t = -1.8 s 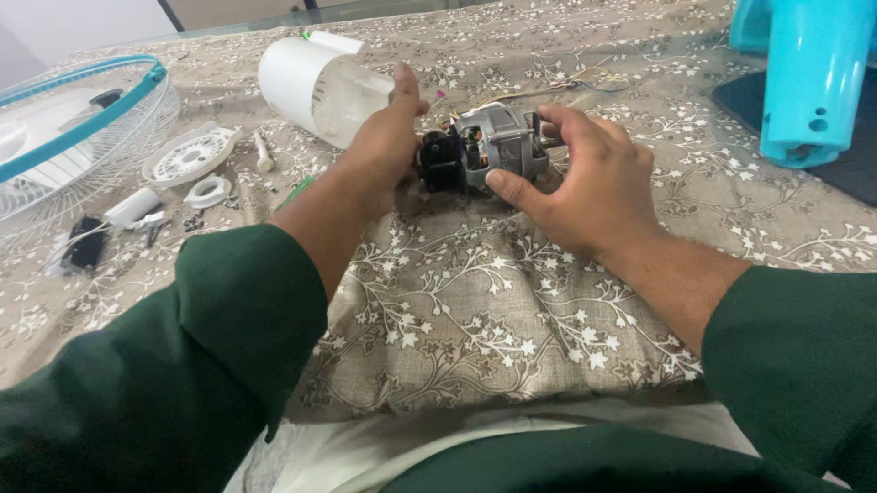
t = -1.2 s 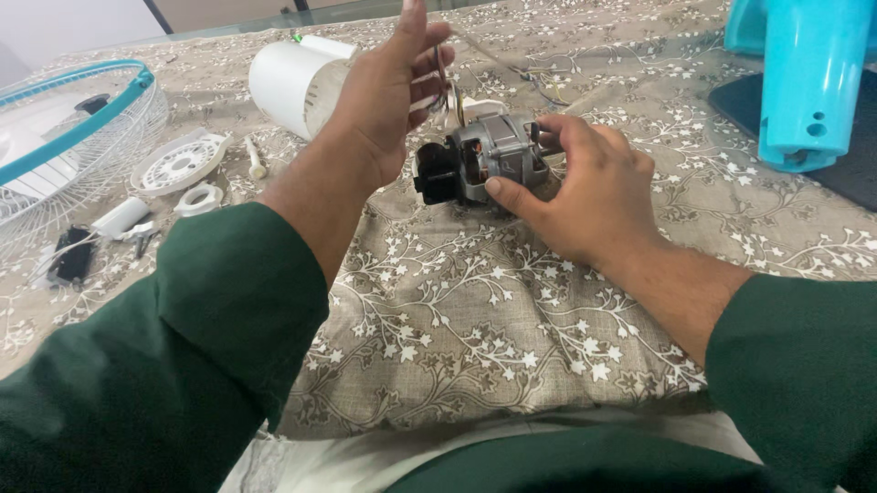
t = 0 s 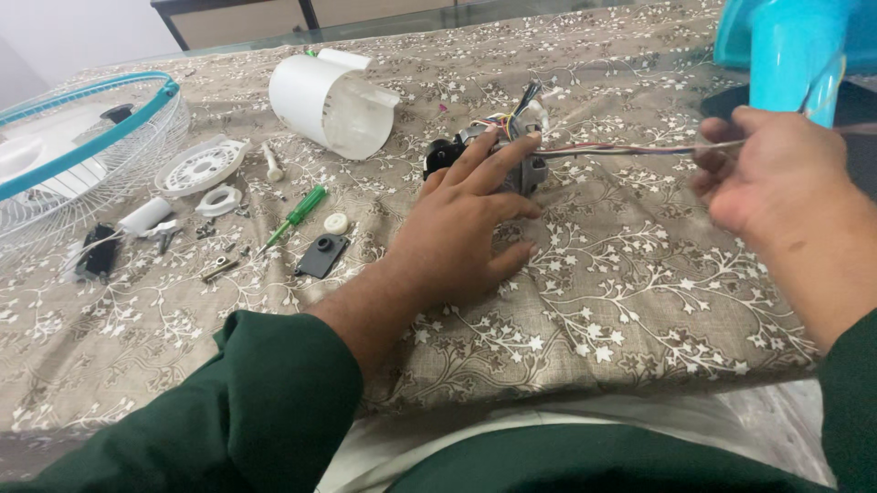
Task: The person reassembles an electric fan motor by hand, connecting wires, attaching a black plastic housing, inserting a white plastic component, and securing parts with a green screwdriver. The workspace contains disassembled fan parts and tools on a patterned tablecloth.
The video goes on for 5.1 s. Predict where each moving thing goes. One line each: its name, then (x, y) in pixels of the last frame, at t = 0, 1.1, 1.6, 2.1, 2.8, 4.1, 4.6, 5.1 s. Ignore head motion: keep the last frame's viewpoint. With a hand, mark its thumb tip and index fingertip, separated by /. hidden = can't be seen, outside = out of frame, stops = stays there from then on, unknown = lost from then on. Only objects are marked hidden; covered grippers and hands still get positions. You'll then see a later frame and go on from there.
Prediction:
bundle of multicoloured motor wires: (658, 149) (519, 286) (519, 290) (523, 286) (521, 284) (520, 289) (516, 286) (512, 298)
left hand: (526, 256)/(528, 220) (494, 203)/(479, 180) (492, 204)/(498, 201) (485, 214)/(487, 220) (493, 213)/(496, 219) (490, 218)/(490, 224) (474, 203)/(475, 214) (502, 211)/(506, 205)
right hand: (748, 117)/(744, 117) (522, 195)/(505, 236) (519, 208)/(503, 242) (521, 209)/(516, 232) (526, 208)/(525, 222) (512, 222)/(517, 234) (518, 220)/(521, 230) (502, 264)/(506, 266)

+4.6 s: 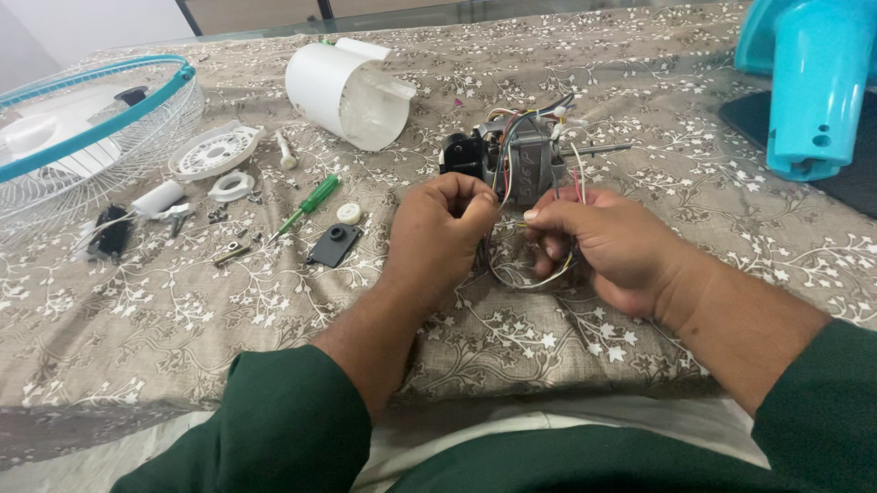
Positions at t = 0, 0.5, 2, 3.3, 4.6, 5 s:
left hand: (492, 197)/(492, 209) (521, 207)/(524, 202) (512, 222)/(517, 211) (512, 216)/(509, 212) (494, 206)/(501, 199) (515, 214)/(514, 190)
right hand: (535, 217)/(537, 227) (516, 260)/(521, 263) (532, 221)/(523, 226) (532, 214)/(525, 227) (541, 207)/(533, 219) (534, 218)/(527, 223)

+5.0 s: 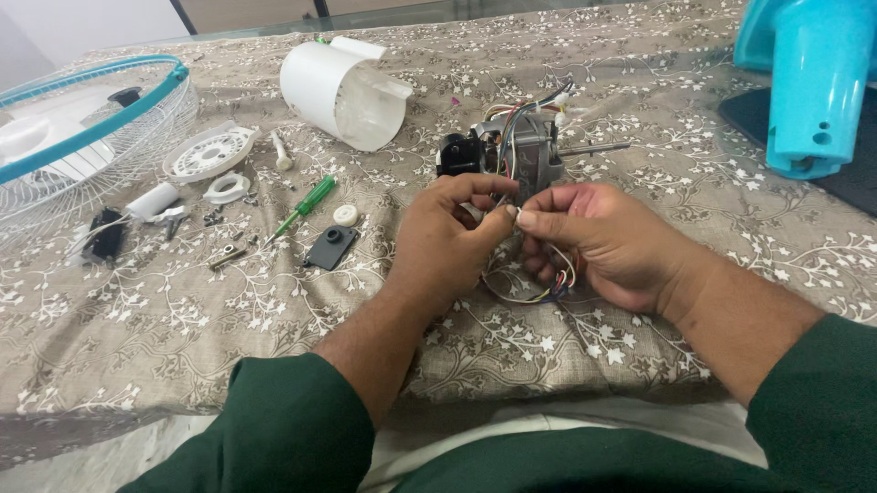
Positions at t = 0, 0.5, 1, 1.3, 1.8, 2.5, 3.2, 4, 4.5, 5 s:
bundle of multicoloured motor wires: (523, 297) (523, 298) (525, 299) (527, 300) (525, 301) (524, 298) (518, 288) (519, 286) (520, 287) (514, 280)
left hand: (511, 214)/(510, 190) (507, 215)/(503, 213) (511, 217)/(506, 217) (513, 222)/(505, 222) (473, 199)/(475, 211) (503, 210)/(495, 216) (502, 195)/(495, 200) (509, 215)/(506, 214) (509, 221)/(503, 220) (493, 207)/(484, 210)
right hand: (531, 218)/(524, 223) (530, 220)/(525, 228) (533, 219)/(530, 225) (530, 220)/(525, 228) (530, 223)/(530, 232) (528, 221)/(525, 230) (532, 232)/(521, 209) (537, 217)/(535, 208) (534, 219)/(532, 213) (533, 221)/(527, 216)

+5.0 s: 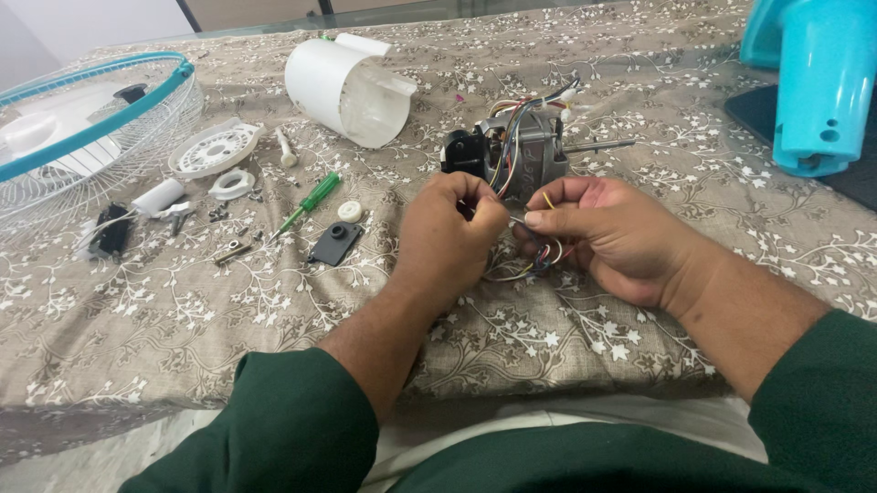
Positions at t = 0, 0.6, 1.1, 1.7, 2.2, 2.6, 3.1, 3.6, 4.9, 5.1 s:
bundle of multicoloured motor wires: (517, 277) (505, 274) (517, 255) (550, 294) (554, 296) (581, 284) (499, 76) stops
black plastic cover plate: (334, 242) (334, 242) (334, 242) (334, 242) (334, 242) (334, 242) (334, 242) (334, 242) (490, 175) (535, 147)
left hand: (496, 203)/(487, 206) (454, 177)/(459, 187) (489, 199)/(479, 181) (461, 166)/(544, 175) (412, 147)/(520, 192) (431, 139)/(488, 195) (487, 162)/(491, 200) (449, 195)/(421, 174) (367, 246)/(368, 211) (353, 230)/(359, 193)
right hand: (536, 217)/(530, 212) (534, 225)/(532, 214) (568, 194)/(558, 176) (550, 203)/(535, 202) (538, 157)/(549, 192) (548, 150)/(567, 181) (598, 72)/(600, 61) (505, 204)/(541, 101) (489, 190)/(496, 181) (529, 155)/(536, 138)

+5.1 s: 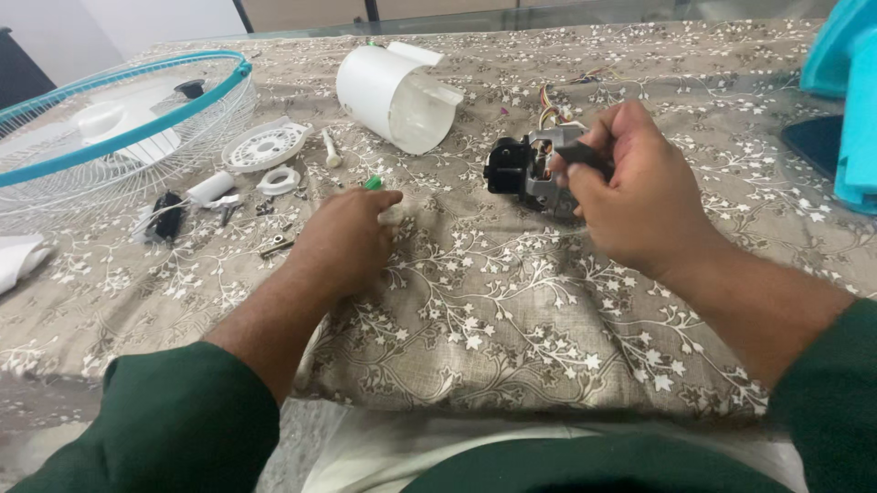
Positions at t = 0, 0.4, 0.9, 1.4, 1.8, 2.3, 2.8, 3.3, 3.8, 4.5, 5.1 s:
grey metal fan motor with black gearbox: (547, 167) (547, 167) (547, 167) (547, 167) (558, 165) (574, 142) (557, 189) (558, 189) (556, 192) stops
black plastic cover plate: (584, 159) (594, 192) (581, 208) (593, 182) (602, 163) (653, 106) (628, 144) (629, 148) (626, 153) (630, 156) (625, 161)
small white plastic gear: hidden (449, 186) (490, 186) (475, 155) (475, 144) (479, 102) (480, 147) (492, 163) (505, 164) stops
left hand: (394, 229)/(403, 194) (446, 188)/(449, 206) (477, 186)/(494, 195) (476, 156)/(476, 166) (477, 139)/(492, 151) (482, 99)/(491, 119) (496, 151)/(476, 162) (511, 175)/(477, 176) (510, 179)/(501, 171) (507, 164)/(501, 150) (503, 171)/(503, 148)
right hand: (579, 167)/(587, 149) (560, 204)/(567, 172) (541, 220)/(547, 193) (573, 228)/(604, 101) (562, 228)/(580, 130) (586, 166)/(617, 105) (564, 197)/(585, 155) (565, 192)/(588, 156) (561, 196)/(585, 154) (563, 199)/(587, 156) (562, 206)/(584, 158)

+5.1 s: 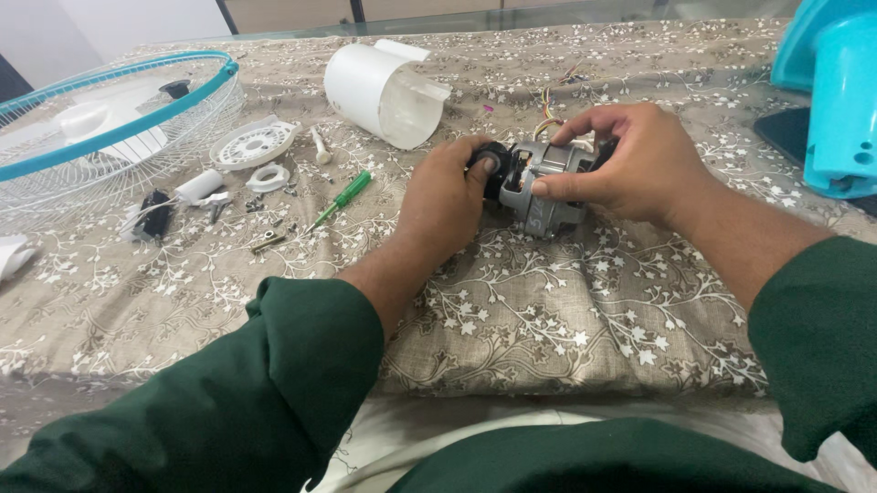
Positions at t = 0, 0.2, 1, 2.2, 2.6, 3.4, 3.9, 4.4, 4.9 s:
grey metal fan motor with black gearbox: (536, 186) (536, 186) (538, 184) (551, 184) (582, 167) (629, 158) (626, 175) (623, 179) (621, 183)
black plastic cover plate: (604, 152) (605, 155) (607, 160) (631, 155) (672, 178) hidden hidden hidden hidden
small white plastic gear: (488, 162) (490, 163) (491, 161) (462, 156) (554, 174) (627, 212) (549, 198) (574, 229) (566, 223)
left hand: (488, 164)/(487, 142) (491, 166)/(488, 139) (491, 181)/(474, 149) (475, 150)/(467, 149) (576, 175)/(564, 173) (652, 218)/(637, 207) (557, 194)/(564, 215) (586, 245)/(572, 239) (576, 242)/(567, 214)
right hand: (545, 197)/(566, 151) (545, 196)/(565, 150) (552, 198)/(565, 147) (576, 202)/(577, 141) (617, 177)/(638, 158) (619, 160)/(620, 192) (615, 221)/(625, 179) (617, 227)/(626, 175) (605, 238)/(621, 169)

